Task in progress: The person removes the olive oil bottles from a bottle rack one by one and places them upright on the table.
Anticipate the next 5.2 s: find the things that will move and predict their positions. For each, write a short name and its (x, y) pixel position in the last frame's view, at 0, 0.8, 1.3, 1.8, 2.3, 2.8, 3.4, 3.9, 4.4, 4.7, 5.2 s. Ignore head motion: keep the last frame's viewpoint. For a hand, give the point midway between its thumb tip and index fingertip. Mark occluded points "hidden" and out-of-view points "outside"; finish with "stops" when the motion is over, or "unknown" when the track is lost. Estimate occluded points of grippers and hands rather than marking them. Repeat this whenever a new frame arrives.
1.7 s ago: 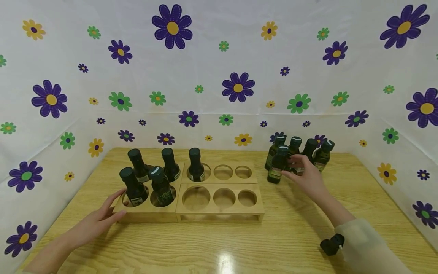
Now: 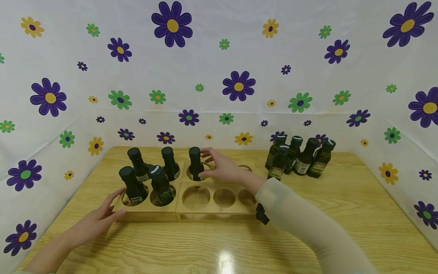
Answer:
dark green olive oil bottle: (196, 164) (196, 164) (197, 162) (209, 149) (241, 148) (279, 159) (300, 165) (297, 167) stops
right hand: (202, 162) (197, 167) (197, 163) (210, 150) (241, 148) (279, 163) (298, 165) (296, 169) stops

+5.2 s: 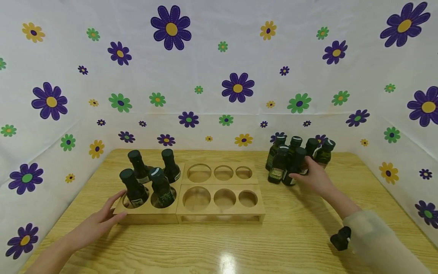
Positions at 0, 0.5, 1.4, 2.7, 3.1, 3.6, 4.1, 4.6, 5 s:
green olive oil bottle with white cap seal: (162, 189) (162, 189) (162, 189) (161, 188) (161, 188) (163, 181) (188, 174) (236, 168) (276, 167)
right hand: (293, 167) (295, 169) (211, 185) (166, 184) (166, 185) (167, 179) (192, 175) (238, 167) (277, 170)

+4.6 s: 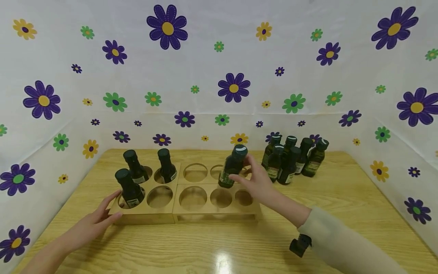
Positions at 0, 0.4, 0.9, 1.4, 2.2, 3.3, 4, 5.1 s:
green olive oil bottle with white cap seal: (233, 167) (271, 166) (302, 169) (307, 171) (304, 169) stops
right hand: (234, 166) (273, 169) (302, 170) (308, 169) (305, 166) (308, 164) (240, 166) (172, 167)

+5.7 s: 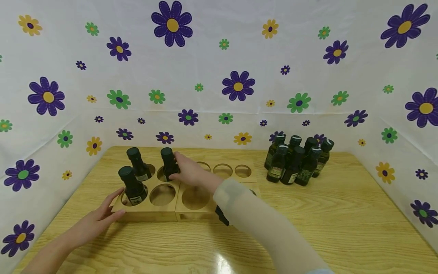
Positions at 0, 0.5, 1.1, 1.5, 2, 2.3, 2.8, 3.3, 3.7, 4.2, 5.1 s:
dark green olive oil bottle: (170, 164) (169, 166) (175, 156) (191, 152) (232, 150) (260, 153) (303, 162) (325, 168) stops
right hand: (173, 166) (172, 168) (178, 154) (195, 153) (233, 150) (261, 155) (302, 162) (321, 163) (324, 166) (322, 167) (326, 172)

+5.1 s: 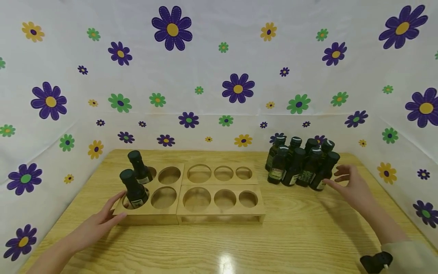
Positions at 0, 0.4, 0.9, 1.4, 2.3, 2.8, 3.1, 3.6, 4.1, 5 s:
dark green olive oil bottle: (134, 190) (134, 190) (134, 190) (134, 190) (133, 188) (133, 189) (135, 188) (141, 177) (174, 167) (268, 162)
right hand: (327, 173) (299, 182) (227, 190) (177, 192) (139, 186) (139, 190) (141, 188) (145, 176) (177, 167) (269, 166)

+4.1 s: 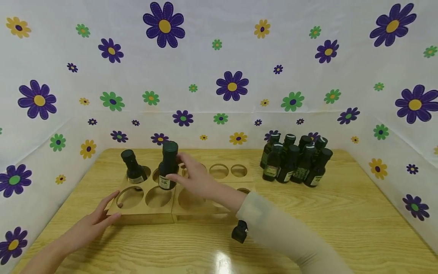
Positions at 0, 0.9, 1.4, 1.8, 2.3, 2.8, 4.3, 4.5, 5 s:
dark green olive oil bottle: (168, 166) (263, 160) (286, 168) (293, 175) stops
right hand: (171, 166) (263, 163) (287, 169) (294, 173) (293, 175) (296, 175) (167, 158) (155, 161) (139, 164)

